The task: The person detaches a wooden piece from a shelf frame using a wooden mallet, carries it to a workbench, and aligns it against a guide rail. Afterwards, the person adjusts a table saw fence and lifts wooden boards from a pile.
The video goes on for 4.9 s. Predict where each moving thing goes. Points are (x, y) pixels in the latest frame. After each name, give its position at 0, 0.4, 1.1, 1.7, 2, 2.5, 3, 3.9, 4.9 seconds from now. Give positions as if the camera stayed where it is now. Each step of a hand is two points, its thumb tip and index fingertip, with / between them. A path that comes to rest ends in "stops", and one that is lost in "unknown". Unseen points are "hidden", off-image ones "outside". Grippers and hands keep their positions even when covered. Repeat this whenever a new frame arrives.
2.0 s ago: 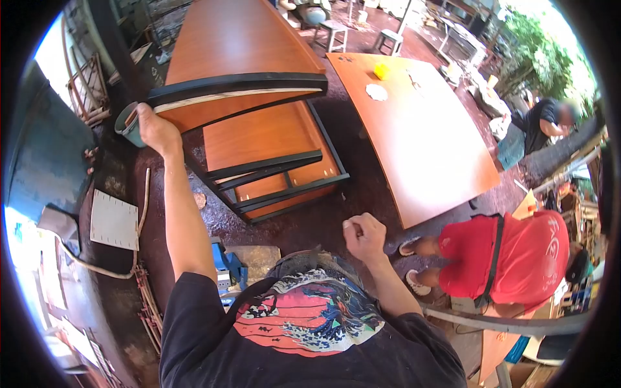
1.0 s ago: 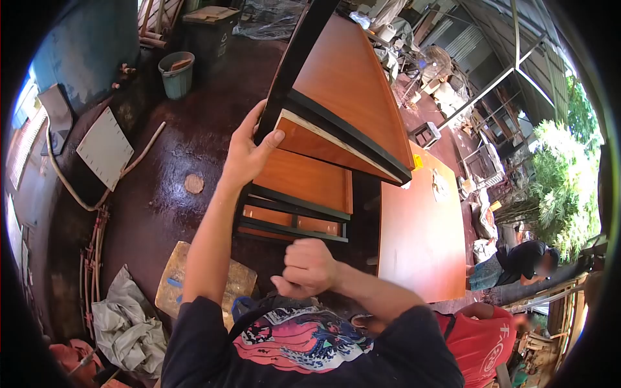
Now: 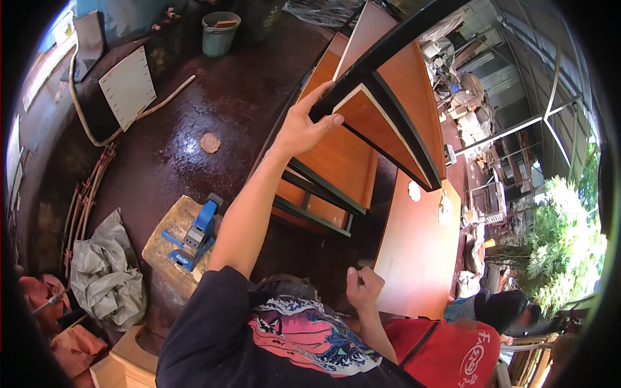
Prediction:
tapered orange plywood piece: (380, 127) (366, 130) (357, 125) (366, 129) (367, 129) (350, 120) (315, 114) (338, 121) (363, 120)
wooden mallet: hidden hidden hidden hidden hidden (508, 277) (508, 277) (489, 282) (365, 190)
left hand: (345, 119)/(332, 83) (329, 111)/(324, 88) (320, 110)/(309, 85) (331, 113)/(320, 85) (332, 111)/(323, 86) (312, 104)/(302, 83) (282, 91)/(273, 79) (316, 103)/(310, 93) (331, 113)/(316, 93)
right hand: (351, 269)/(355, 281) (383, 275)/(384, 285) (410, 303)/(412, 305) (414, 298)/(416, 301) (424, 297)/(425, 298) (462, 302)/(466, 301) (511, 304)/(514, 297) (485, 272)/(490, 266) (427, 205)/(433, 179)

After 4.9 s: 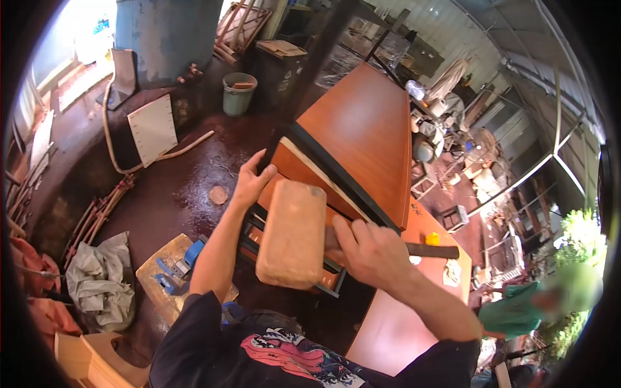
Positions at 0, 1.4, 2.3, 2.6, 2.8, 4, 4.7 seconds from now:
tapered orange plywood piece: (309, 173) (312, 179) (314, 179) (316, 179) (315, 180) (315, 183) (327, 191)
wooden mallet: (303, 236) (255, 239) (328, 281) (339, 282) (341, 291) (307, 267) (308, 219)
left hand: (274, 166)/(268, 149) (286, 177)/(272, 154) (291, 147)/(282, 122) (290, 147)/(281, 121) (290, 148)/(276, 121) (294, 147)/(291, 127) (294, 145)/(291, 126)
right hand: (343, 246)/(341, 218) (279, 233)/(274, 209) (312, 306)/(332, 290) (314, 302)/(331, 285) (317, 307)/(330, 293) (308, 288)/(326, 265) (319, 245)/(330, 217)

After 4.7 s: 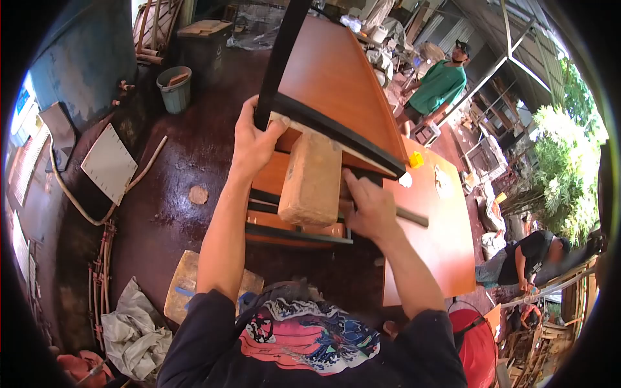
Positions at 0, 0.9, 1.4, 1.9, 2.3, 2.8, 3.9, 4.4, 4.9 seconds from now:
tapered orange plywood piece: (335, 150) (318, 145) (321, 145) (318, 144) (326, 146) (330, 147) (330, 147) (330, 147) (319, 140)
wooden mallet: (317, 184) (314, 208) (310, 229) (309, 234) (324, 272) (336, 263) (395, 254) (418, 206) (435, 58)
left hand: (284, 116)/(271, 97) (277, 126)/(265, 101) (277, 128)/(265, 100) (277, 130)/(262, 101) (283, 122)/(272, 96) (293, 110)/(280, 91) (283, 103)/(278, 105) (284, 99)/(282, 97) (313, 162)/(259, 121)
right hand: (342, 205)/(346, 175) (339, 219)/(343, 188) (347, 218)/(343, 191) (328, 251)/(336, 222) (335, 291)/(342, 274) (342, 284)/(347, 268) (371, 265)/(369, 262) (394, 223)/(396, 219) (426, 47)/(422, 53)

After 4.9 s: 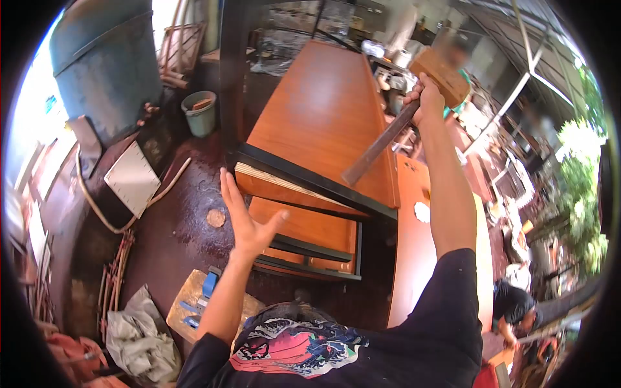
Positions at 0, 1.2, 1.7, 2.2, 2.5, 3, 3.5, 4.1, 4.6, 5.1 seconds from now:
tapered orange plywood piece: (283, 192) (298, 193) (287, 207) (272, 232) (264, 254) (241, 277) (249, 280) (353, 261) (401, 273) (427, 289)
wooden mallet: (434, 85) (332, 95) (317, 86) (382, 65) (427, 56) (367, 104) (337, 131) stops
left hand: (284, 211)/(226, 172) (318, 195)/(247, 191) (299, 203)/(241, 200) (287, 231)/(230, 219) (287, 260)/(240, 214) (235, 273)/(245, 227) (220, 268)/(260, 240) (327, 260)/(349, 236) (390, 273)/(392, 272) (400, 270)/(396, 269)
right hand: (422, 74)/(418, 81) (318, 96)/(320, 98) (300, 84)/(303, 87) (369, 56)/(369, 64) (412, 52)/(413, 56) (378, 131)/(389, 116) (345, 149)/(355, 135) (367, 287)/(367, 268) (405, 308)/(405, 300) (416, 316)/(424, 310)

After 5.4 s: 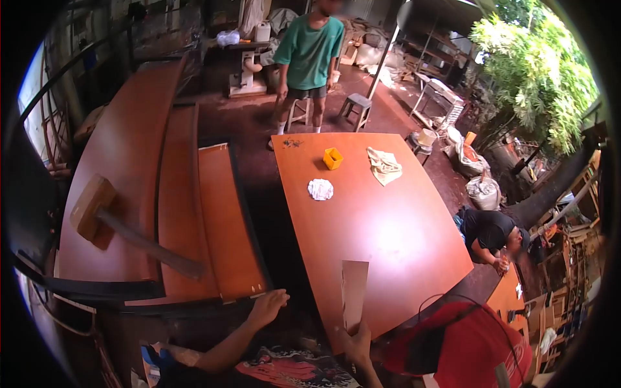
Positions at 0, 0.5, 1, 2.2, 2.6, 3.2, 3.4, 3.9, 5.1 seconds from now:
tapered orange plywood piece: (353, 294) (379, 269) (343, 195) (318, 124) (317, 104) (343, 91) (363, 88) (399, 92) (456, 120)
left hand: (283, 295)/(284, 292) (307, 242)/(306, 245) (247, 224)/(244, 226) (241, 123)/(239, 127) (231, 107)/(229, 109) (296, 91)/(295, 92) (317, 92)/(316, 94) (354, 91)/(352, 90) (435, 105)/(434, 107)
right hand: (337, 328)/(349, 322) (372, 302)/(381, 301) (339, 214)/(347, 213) (312, 126)/(313, 130) (309, 105)/(311, 108) (336, 89)/(334, 93) (356, 86)/(355, 90) (392, 89)/(393, 93) (453, 117)/(452, 118)

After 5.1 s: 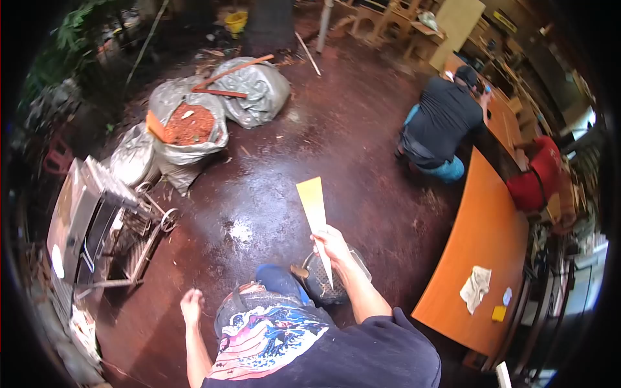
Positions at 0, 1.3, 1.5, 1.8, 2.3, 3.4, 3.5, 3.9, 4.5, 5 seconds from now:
tapered orange plywood piece: (314, 213) (370, 33) (379, 28) (385, 14) outside outside outside outside outside outside
left hand: (198, 292)/(198, 289) (316, 51)/(310, 53) (358, 20)/(355, 22) (360, 19)/(356, 21) (346, 7)/(342, 9) outside outside outside outside outside
right hand: (314, 232)/(313, 232) (373, 36)/(371, 38) (382, 30)/(380, 32) (388, 17)/(387, 17) outside outside outside outside outside outside

